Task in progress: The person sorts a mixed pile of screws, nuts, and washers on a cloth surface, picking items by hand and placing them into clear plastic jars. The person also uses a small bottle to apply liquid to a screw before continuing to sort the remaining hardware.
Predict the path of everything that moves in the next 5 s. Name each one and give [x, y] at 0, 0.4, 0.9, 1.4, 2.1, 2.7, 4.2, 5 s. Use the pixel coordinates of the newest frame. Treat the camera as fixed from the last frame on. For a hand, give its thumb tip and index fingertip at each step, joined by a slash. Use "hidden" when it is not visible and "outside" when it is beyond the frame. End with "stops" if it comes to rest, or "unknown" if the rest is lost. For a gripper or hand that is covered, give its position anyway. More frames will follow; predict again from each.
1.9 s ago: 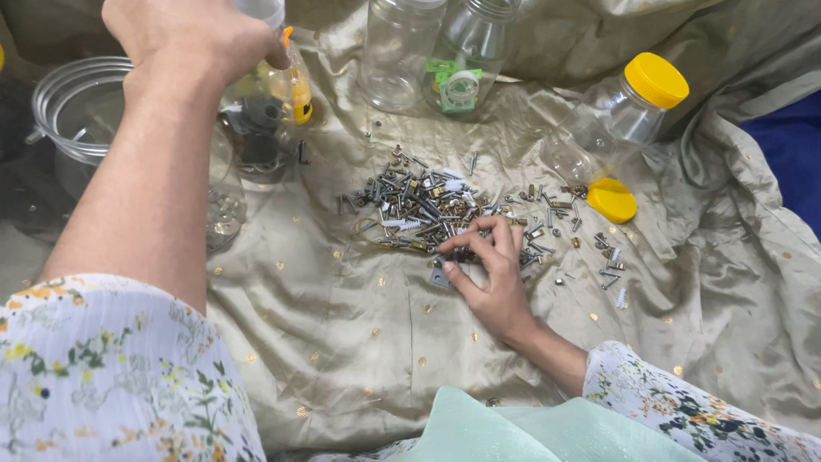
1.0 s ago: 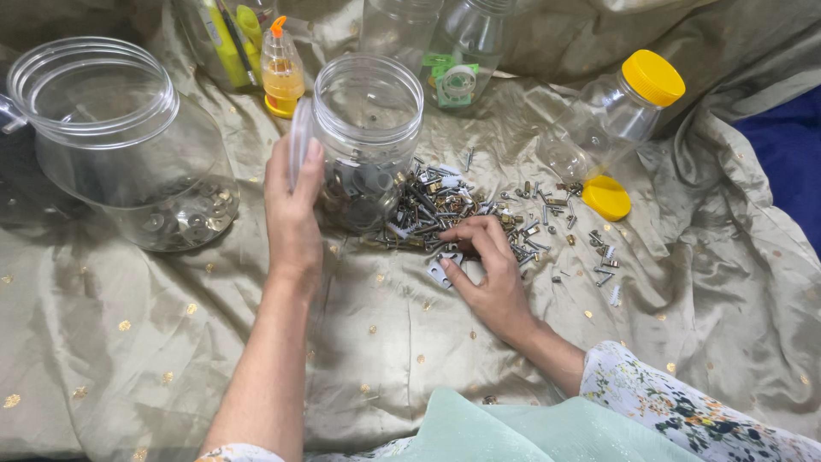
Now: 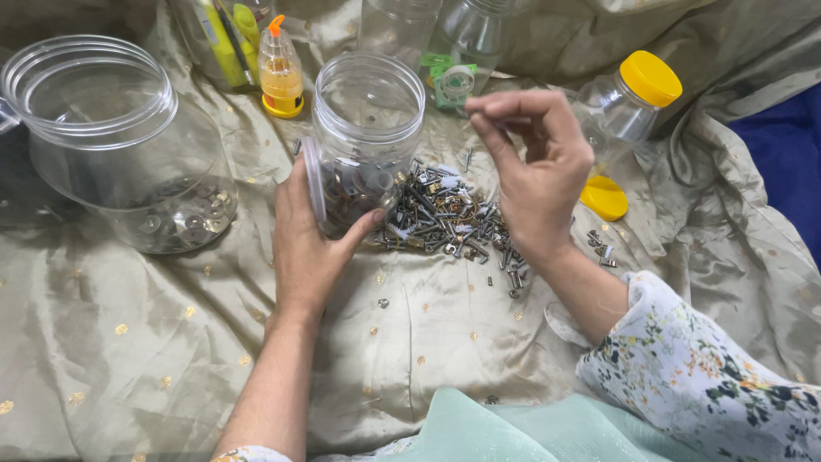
clear straight-sided plastic jar: [366, 145] [364, 144] [367, 144] [366, 144] [366, 143] [366, 144] [364, 119] [364, 119]
translucent white jar lid: [313, 180] [313, 181] [317, 190] [317, 191] [318, 189] [315, 191] [304, 188] [317, 214]
yellow rubber band: hidden hidden [398, 241] [397, 240] [421, 214] [408, 56] hidden hidden
left hand: [386, 219]/[305, 148] [383, 219]/[300, 151] [380, 224]/[293, 150] [378, 226]/[301, 155] [379, 225]/[300, 155] [382, 224]/[293, 154] [320, 217]/[291, 169] [373, 256]/[400, 223]
right hand: [473, 122]/[490, 104] [442, 124]/[448, 108] [453, 217]/[454, 209] [404, 244]/[402, 229] [428, 212]/[429, 209] [419, 47]/[427, 38] [458, 300]/[442, 260] [490, 236]/[493, 229]

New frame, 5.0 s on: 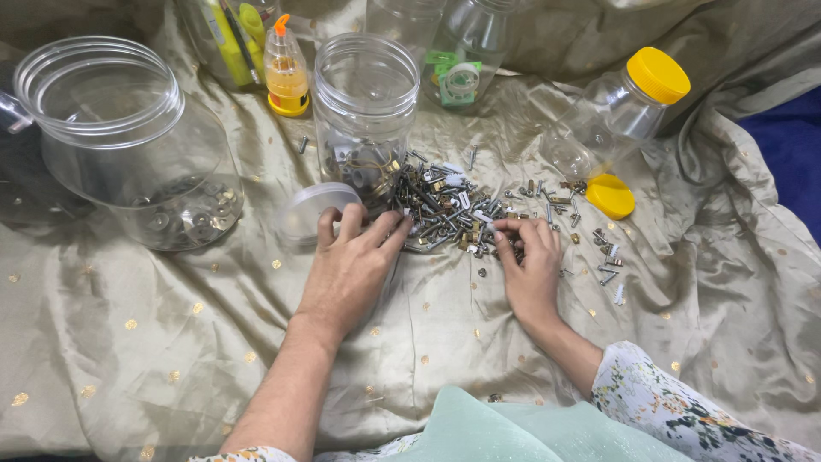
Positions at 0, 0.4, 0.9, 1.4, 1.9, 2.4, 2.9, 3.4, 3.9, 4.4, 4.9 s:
white plastic wall plug: [486, 223] [486, 222] [492, 231] [466, 106] hidden hidden hidden hidden hidden hidden hidden
white plastic wall plug: hidden hidden hidden [413, 233] [413, 233] [413, 233] [439, 248] [514, 96] hidden hidden hidden
white plastic wall plug: hidden hidden hidden hidden hidden hidden hidden hidden hidden [467, 217] [361, 167]
left hand: [377, 255]/[404, 222] [401, 238]/[416, 216] [400, 149]/[413, 107] [448, 291]/[457, 269] [444, 294]/[456, 266] [439, 278]/[444, 249] [434, 260]/[432, 244] [487, 126]/[488, 98] [451, 246]/[453, 235] [404, 275]/[412, 255] [395, 285]/[413, 248]
right hand: [494, 235]/[497, 228] [496, 235]/[500, 229] [502, 232]/[505, 228] [480, 126]/[476, 114] [471, 121]/[460, 109] [456, 218]/[456, 195] [446, 262]/[450, 245] [453, 256]/[456, 236] [470, 241]/[472, 234] [473, 222]/[467, 215] [469, 65]/[466, 51]

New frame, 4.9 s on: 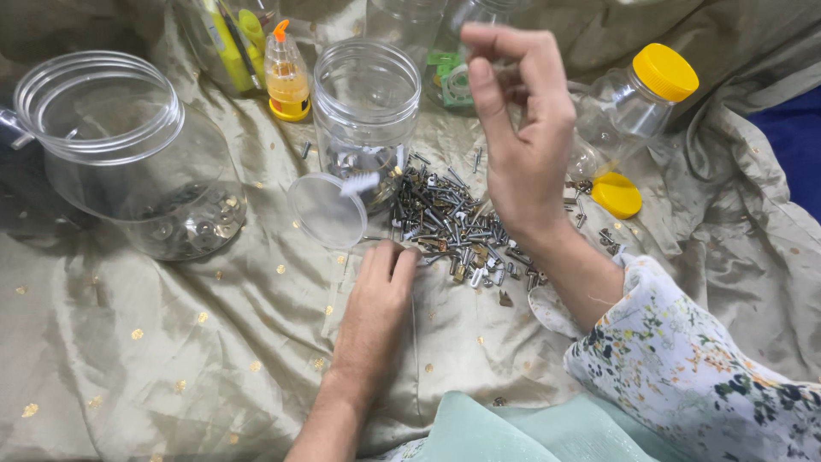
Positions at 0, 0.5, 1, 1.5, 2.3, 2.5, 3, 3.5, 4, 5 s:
clear straight-sided plastic jar: [366, 127] [366, 127] [366, 127] [366, 127] [366, 127] [366, 127] [366, 127] [366, 127] [366, 127] [326, 124]
white plastic wall plug: [359, 184] [284, 308] [307, 283] [333, 255] hidden hidden hidden hidden hidden hidden
white plastic wall plug: hidden [415, 269] [415, 269] [427, 262] [445, 251] [450, 248] [445, 255] [450, 258] [416, 71] hidden
left hand: [398, 292]/[416, 255] [395, 279]/[401, 254] [321, 299]/[262, 267] [340, 261]/[329, 244] [452, 250]/[453, 237] [460, 254]/[446, 241] [449, 264]/[438, 249] [450, 260]/[439, 254] [414, 92]/[387, 91] [351, 148]/[359, 154]
right hand: [467, 73]/[464, 58] [448, 237]/[447, 219] [449, 235]/[445, 219] [418, 284]/[420, 265] [455, 254]/[443, 246] [462, 248]/[447, 249] [459, 250]/[447, 248] [464, 264]/[451, 251] [457, 272]/[446, 256] [426, 258]/[411, 230]

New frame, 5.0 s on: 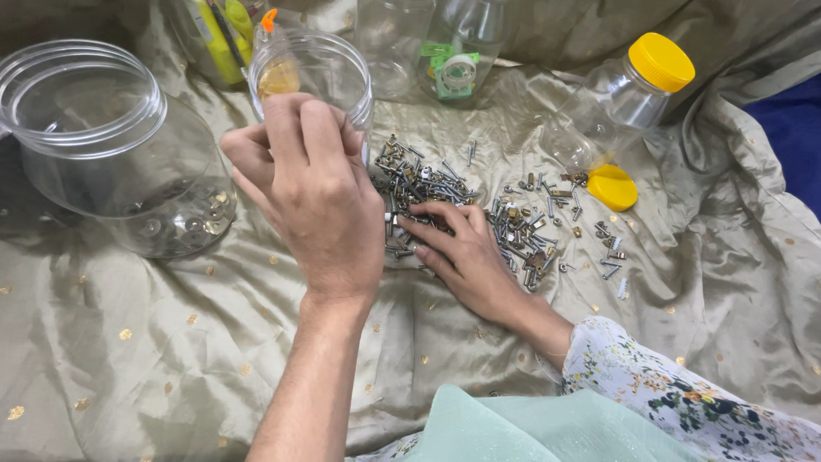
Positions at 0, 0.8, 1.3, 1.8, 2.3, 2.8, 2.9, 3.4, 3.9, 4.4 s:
clear straight-sided plastic jar: [312, 115] [306, 117] [371, 149] [396, 172] [398, 166] [393, 164] stops
white plastic wall plug: hidden [416, 243] [434, 247] [468, 195] [522, 113] hidden hidden hidden hidden hidden
left hand: [340, 141]/[348, 147] [338, 142]/[336, 143] [355, 164]/[363, 151] [377, 171]/[386, 158] [392, 173]/[387, 170] [404, 191]/[390, 170] [405, 192]/[391, 171] [397, 192]/[383, 174] [392, 191]/[382, 174] [398, 192]/[388, 176]
right hand: [419, 253]/[404, 225] [426, 244]/[407, 228] [436, 250]/[432, 233] [430, 262]/[431, 245] [515, 126]/[529, 109] [451, 179]/[439, 158] [439, 193]/[426, 167] [456, 217]/[449, 200] [461, 213]/[457, 177] [457, 218]/[446, 195]

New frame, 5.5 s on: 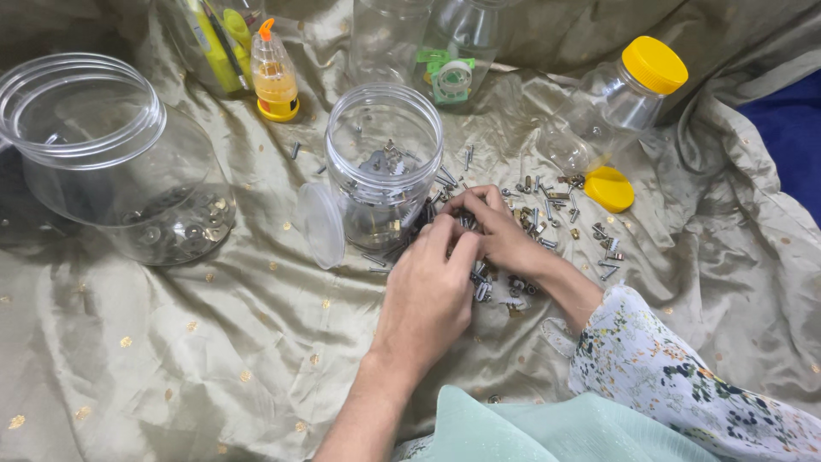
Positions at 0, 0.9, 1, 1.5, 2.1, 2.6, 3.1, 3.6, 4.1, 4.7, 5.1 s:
clear straight-sided plastic jar: [381, 169] [381, 169] [381, 169] [381, 169] [387, 156] [386, 155] [378, 156] [381, 173] [382, 170] [387, 164] [333, 146]
small silver metal piece: hidden hidden hidden hidden [472, 222] [462, 98] hidden hidden hidden hidden hidden
small silver metal piece: hidden hidden hidden hidden hidden hidden hidden [501, 213] [500, 211] [494, 151] hidden
left hand: [458, 268]/[468, 245] [445, 257]/[449, 227] [446, 254]/[449, 228] [513, 168]/[512, 147] [407, 134]/[403, 123] [411, 142]/[403, 138] [439, 172]/[410, 178] [438, 200]/[412, 211] [438, 193]/[413, 201] [441, 183]/[420, 187] [400, 150]/[378, 165]
right hand: [457, 239]/[448, 212] [483, 265]/[477, 247] [481, 262]/[477, 244] [482, 244]/[474, 220] [474, 228]/[475, 227] [454, 114]/[464, 97] [485, 206]/[489, 180] [503, 221]/[511, 211] [498, 221]/[499, 207] [487, 164]/[492, 149] [467, 176]/[464, 159]

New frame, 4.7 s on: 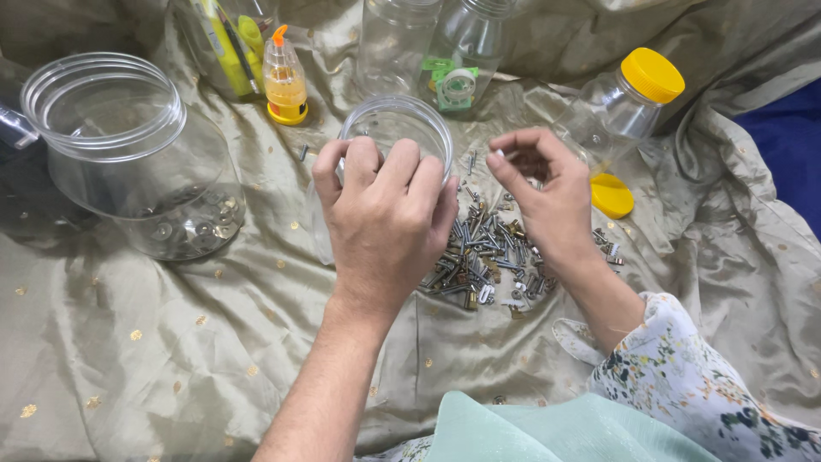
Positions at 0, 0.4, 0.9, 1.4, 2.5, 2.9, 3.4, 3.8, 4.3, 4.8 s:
clear straight-sided plastic jar: [394, 164] [342, 147] [316, 118] [323, 135] [309, 175] stops
translucent white jar lid: [322, 239] [322, 239] [322, 239] [322, 239] [322, 239] [269, 289] [270, 293] [269, 293] [274, 292] [331, 132]
pile of mixed screws and nuts: [480, 249] [480, 249] [475, 226] [473, 223] [463, 220] [467, 224] [475, 233] [473, 237] [482, 242] [482, 242]
left hand: [447, 181]/[428, 185] [409, 150]/[387, 163] [371, 125]/[355, 125] [382, 145]/[353, 162] [359, 202]/[262, 145] [328, 286]/[271, 245] [323, 286]/[275, 248] [323, 287]/[274, 248] [323, 284]/[273, 252] [392, 160]/[337, 90]
right hand: [490, 166]/[495, 152] [471, 176]/[469, 160] [423, 283]/[404, 258] [417, 265]/[407, 253] [420, 248]/[418, 200] [440, 261]/[459, 215] [427, 308]/[405, 264] [512, 278]/[516, 237] [536, 280]/[532, 267] [537, 278]/[531, 265]

